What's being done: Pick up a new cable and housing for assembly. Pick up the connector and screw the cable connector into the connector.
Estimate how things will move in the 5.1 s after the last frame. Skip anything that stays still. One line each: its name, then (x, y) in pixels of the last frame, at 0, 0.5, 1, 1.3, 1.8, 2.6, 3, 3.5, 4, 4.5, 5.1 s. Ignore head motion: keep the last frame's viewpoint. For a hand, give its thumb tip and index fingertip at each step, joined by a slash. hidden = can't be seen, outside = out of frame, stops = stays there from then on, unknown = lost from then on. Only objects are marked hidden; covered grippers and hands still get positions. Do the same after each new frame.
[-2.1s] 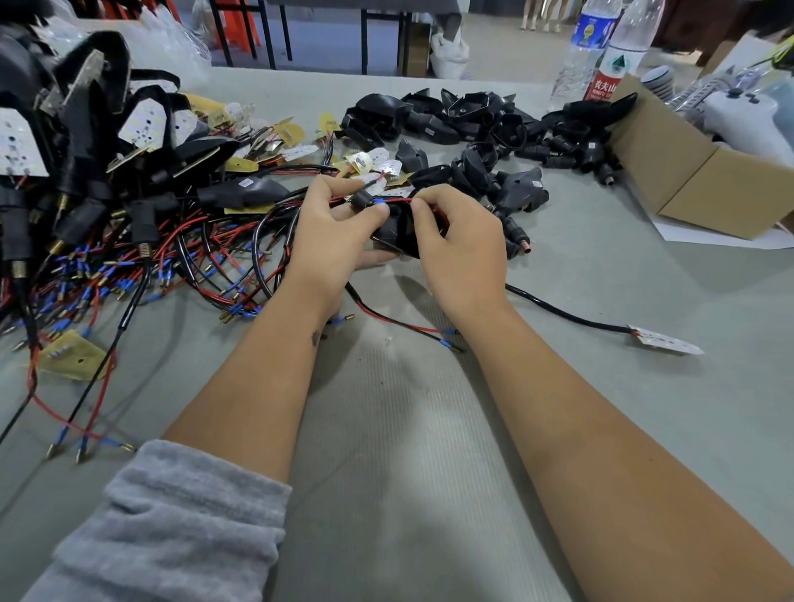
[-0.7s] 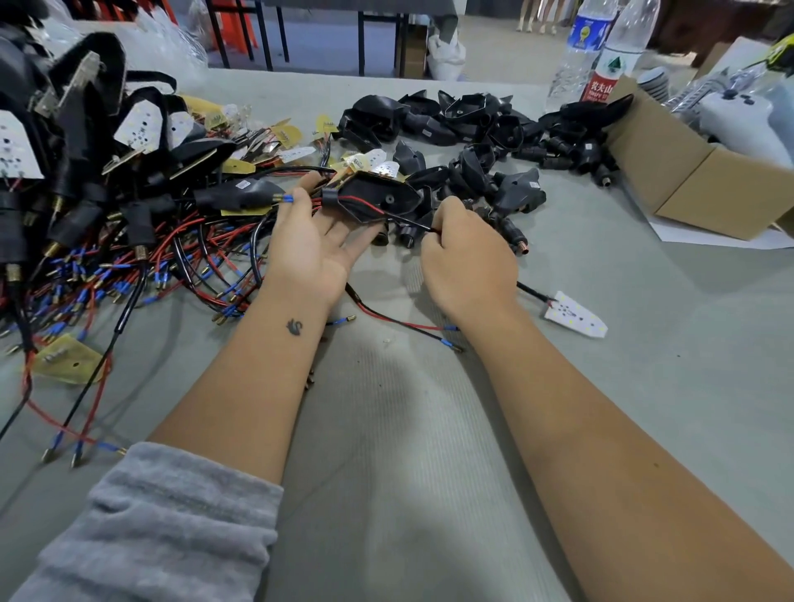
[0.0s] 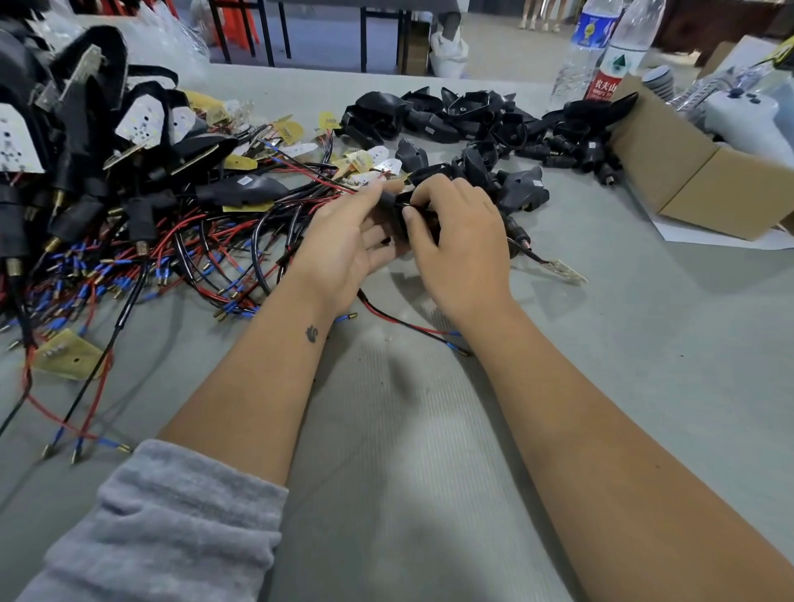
black plastic lamp housing: (397, 213) (371, 191) (376, 198) (382, 196) (387, 207) (394, 219) (391, 253) (439, 325) (442, 326) (467, 346) (417, 400)
cable with white LED board: (428, 213) (390, 196) (338, 189) (304, 183) (311, 181) (297, 170) (332, 158) (387, 199) (423, 231) (391, 254) (358, 315)
left hand: (375, 185)/(403, 188) (304, 176)/(336, 171) (324, 179)/(348, 184) (318, 177)/(346, 176) (353, 184)/(371, 179) (341, 179)/(377, 185) (377, 185)/(406, 218) (431, 252)/(414, 274) (362, 194)/(378, 196) (291, 180)/(330, 174) (313, 205)/(332, 184)
right hand: (411, 206)/(418, 206) (456, 224)/(455, 199) (437, 212)/(431, 209) (436, 221)/(431, 199) (432, 213)/(426, 204) (413, 215)/(425, 219) (440, 188)/(415, 210) (406, 213)/(388, 226) (408, 222)/(407, 249) (382, 263)/(395, 290) (405, 222)/(396, 251)

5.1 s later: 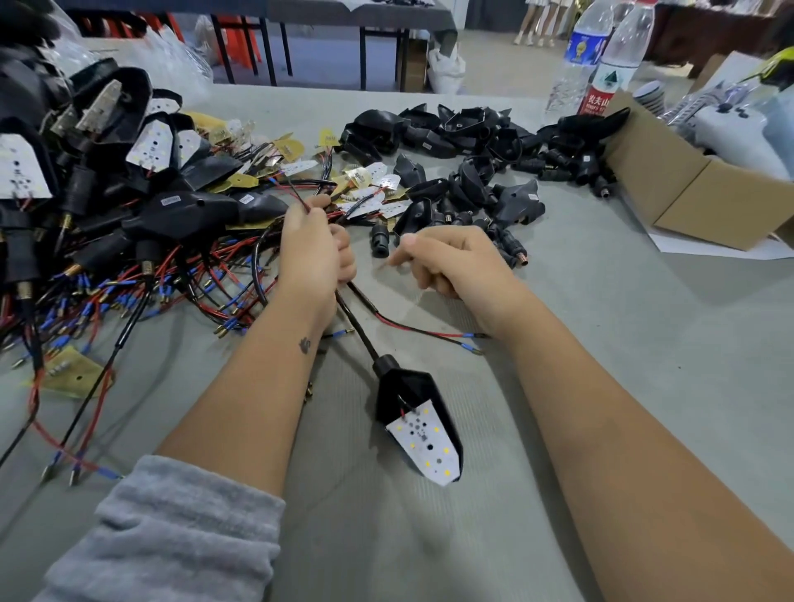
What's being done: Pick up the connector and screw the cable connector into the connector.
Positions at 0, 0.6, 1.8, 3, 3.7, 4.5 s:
black plastic lamp housing: (417, 413) (429, 451) (420, 466) (415, 472) (414, 473) (411, 476)
cable with white LED board: (357, 329) (373, 350) (361, 366) stops
black cylindrical connector with threaded brass tip: hidden hidden (447, 246) (459, 219) stops
left hand: (313, 221)/(331, 201) (361, 213)/(383, 216) (391, 226)/(407, 241) (402, 233)/(418, 226) (414, 237)/(423, 238) (414, 234)/(421, 242)
right hand: (402, 238)/(394, 266) (470, 253)/(465, 230) (458, 222)/(470, 201) (457, 215)/(467, 205) (462, 212)/(470, 203) (461, 209)/(466, 199)

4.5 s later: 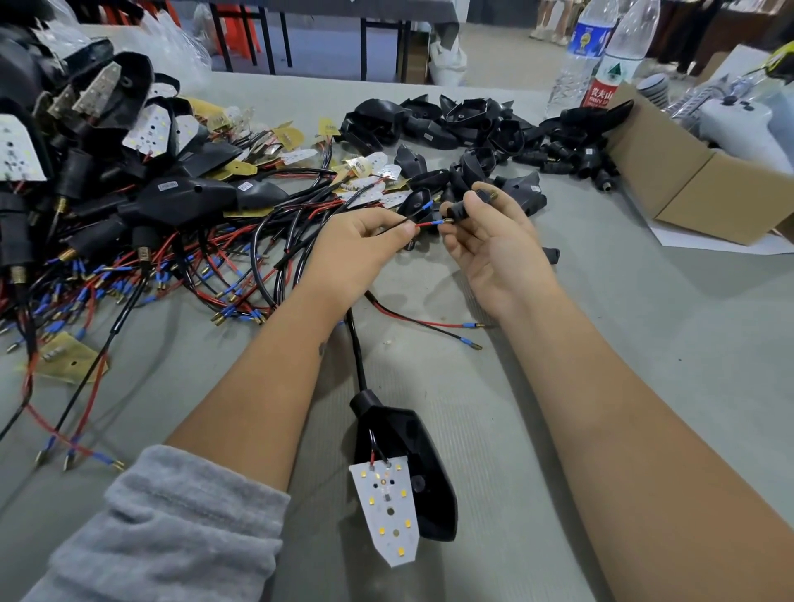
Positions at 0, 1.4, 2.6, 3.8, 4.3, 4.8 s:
black plastic lamp housing: (409, 465) (409, 483) (412, 489) (425, 440) stops
cable with white LED board: (359, 360) (368, 355) (420, 350) (424, 333) stops
black cylindrical connector with threaded brass tip: (464, 207) (412, 227) (451, 220) (444, 220) (445, 219) (431, 220)
left hand: (415, 223)/(422, 231) (382, 217)/(398, 212) (381, 203)/(392, 187) (394, 231)/(410, 222) (399, 228)/(411, 226) (394, 225)/(406, 224)
right hand: (463, 198)/(468, 188) (443, 196)/(404, 213) (477, 207)/(452, 209) (474, 202)/(449, 204) (473, 202)/(452, 202) (443, 206)/(435, 202)

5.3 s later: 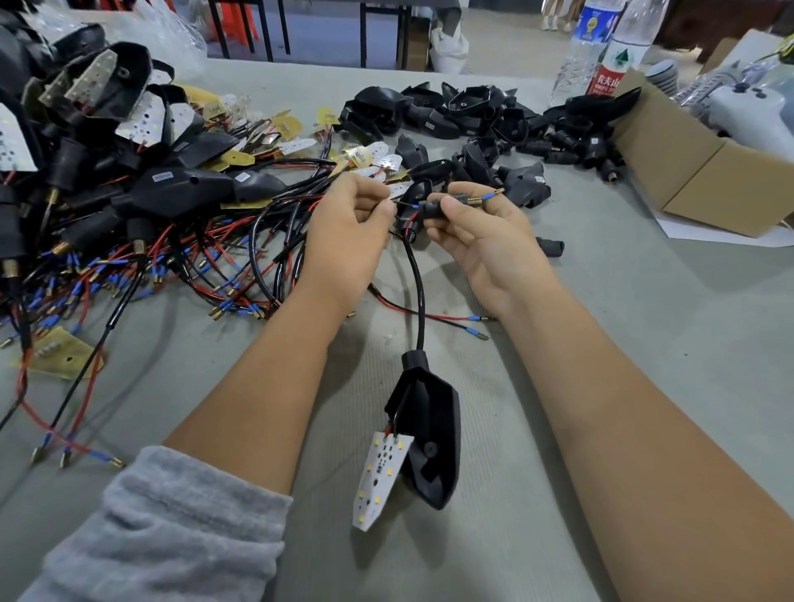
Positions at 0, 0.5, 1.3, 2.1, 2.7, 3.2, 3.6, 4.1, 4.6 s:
black plastic lamp housing: (427, 432) (427, 433) (429, 433) (429, 434) (427, 432) (427, 431) (429, 431) (391, 405) (372, 388)
cable with white LED board: (421, 325) (432, 326) (430, 327) (434, 328) (425, 326) (419, 327) (426, 326) (393, 299) (390, 282)
black cylindrical connector with threaded brass tip: (444, 206) (445, 207) (435, 207) (429, 207) (436, 201) (440, 200) (457, 193) (443, 200) (476, 191)
left hand: (388, 203)/(394, 194) (392, 206)/(398, 202) (397, 210)/(405, 209) (402, 209)/(409, 207) (407, 219)/(417, 207) (411, 222)/(419, 209) (416, 228)/(425, 236) (405, 208)/(414, 215) (423, 230)/(430, 237)
right hand: (440, 207)/(446, 192) (447, 192)/(452, 198) (434, 211)/(435, 193) (433, 201)/(431, 199) (443, 182)/(445, 200) (438, 197)/(443, 193) (457, 185)/(471, 198) (434, 194)/(438, 193) (473, 185)/(478, 177)

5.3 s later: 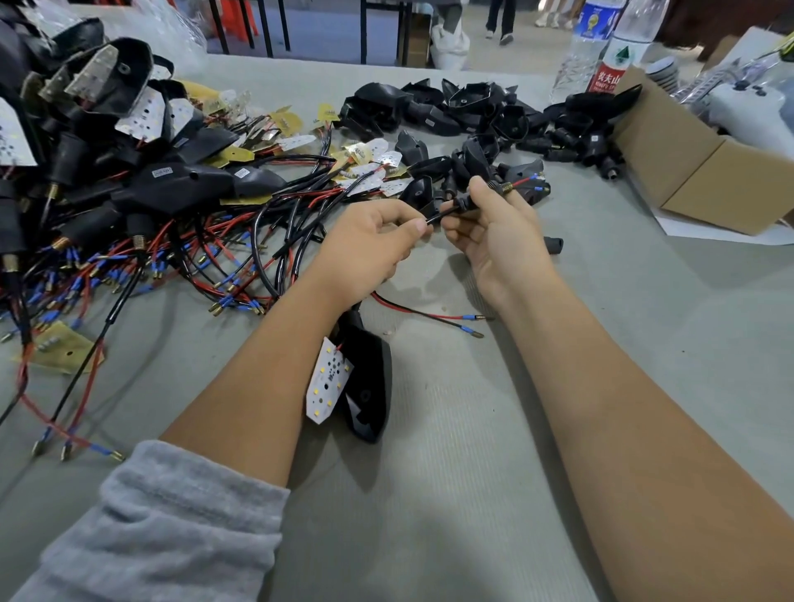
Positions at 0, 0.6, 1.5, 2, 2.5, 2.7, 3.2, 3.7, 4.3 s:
black plastic lamp housing: (365, 376) (365, 378) (370, 333) (379, 298) (405, 237) (407, 224) (398, 211) (391, 206) (395, 206)
cable with white LED board: (403, 240) (401, 239) (421, 227) (443, 211) (467, 197) (481, 193) (546, 187) (546, 181) (539, 184)
black cylindrical connector with threaded brass tip: (471, 201) (443, 206) (452, 202) (445, 207) (505, 192) (517, 194) (501, 189) (488, 189) (471, 192)
left hand: (419, 221)/(428, 235) (416, 223)/(424, 242) (428, 215)/(442, 258) (420, 212)/(438, 251) (408, 205)/(415, 196) (393, 195)/(396, 194) (368, 190)/(375, 205) (366, 186)/(378, 205) (377, 192)/(361, 207)
right hand: (470, 183)/(468, 191) (431, 200)/(439, 203) (455, 176)/(446, 203) (435, 186)/(434, 204) (505, 176)/(499, 178) (519, 176)/(514, 180) (474, 183)/(487, 181) (466, 190)/(480, 180) (496, 176)/(460, 184)

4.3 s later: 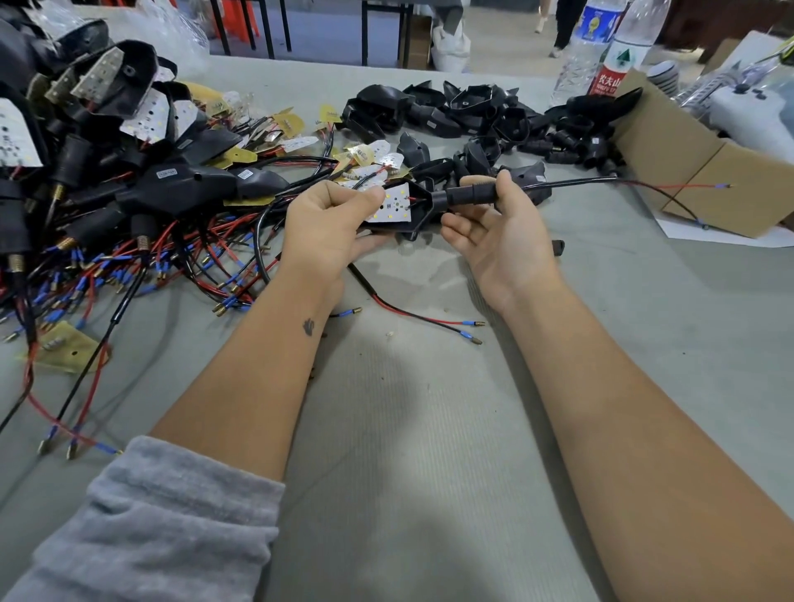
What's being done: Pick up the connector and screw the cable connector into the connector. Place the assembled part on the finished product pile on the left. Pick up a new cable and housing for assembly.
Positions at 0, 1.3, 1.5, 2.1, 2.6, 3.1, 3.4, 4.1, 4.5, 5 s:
black plastic lamp housing: (397, 207) (367, 188) (369, 189) (348, 170) (148, 117) outside outside (14, 155) stops
cable with white LED board: (540, 186) (517, 201) (517, 202) (495, 195) (251, 195) outside (6, 301) outside stops
black cylindrical connector with threaded brass tip: (473, 194) (445, 191) (447, 191) (427, 184) (218, 179) outside (5, 232) (1, 245) stops
second black cable with red and black leads: hidden hidden hidden hidden hidden hidden hidden (296, 216) (317, 217) (313, 212)
left hand: (379, 194)/(363, 208) (348, 173)/(340, 179) (348, 169)/(356, 181) (318, 149)/(324, 160) (179, 146)/(190, 148) outside/(14, 114) outside/(9, 115) (189, 143)/(197, 108) (302, 206)/(327, 201) (298, 196)/(324, 207)
right hand: (497, 178)/(461, 186) (486, 188)/(486, 190) (489, 191)/(488, 192) (470, 190)/(463, 194) (220, 204)/(215, 202) outside (55, 230)/(28, 219) (309, 204)/(315, 218) (324, 220)/(310, 216) (315, 212)/(309, 213)

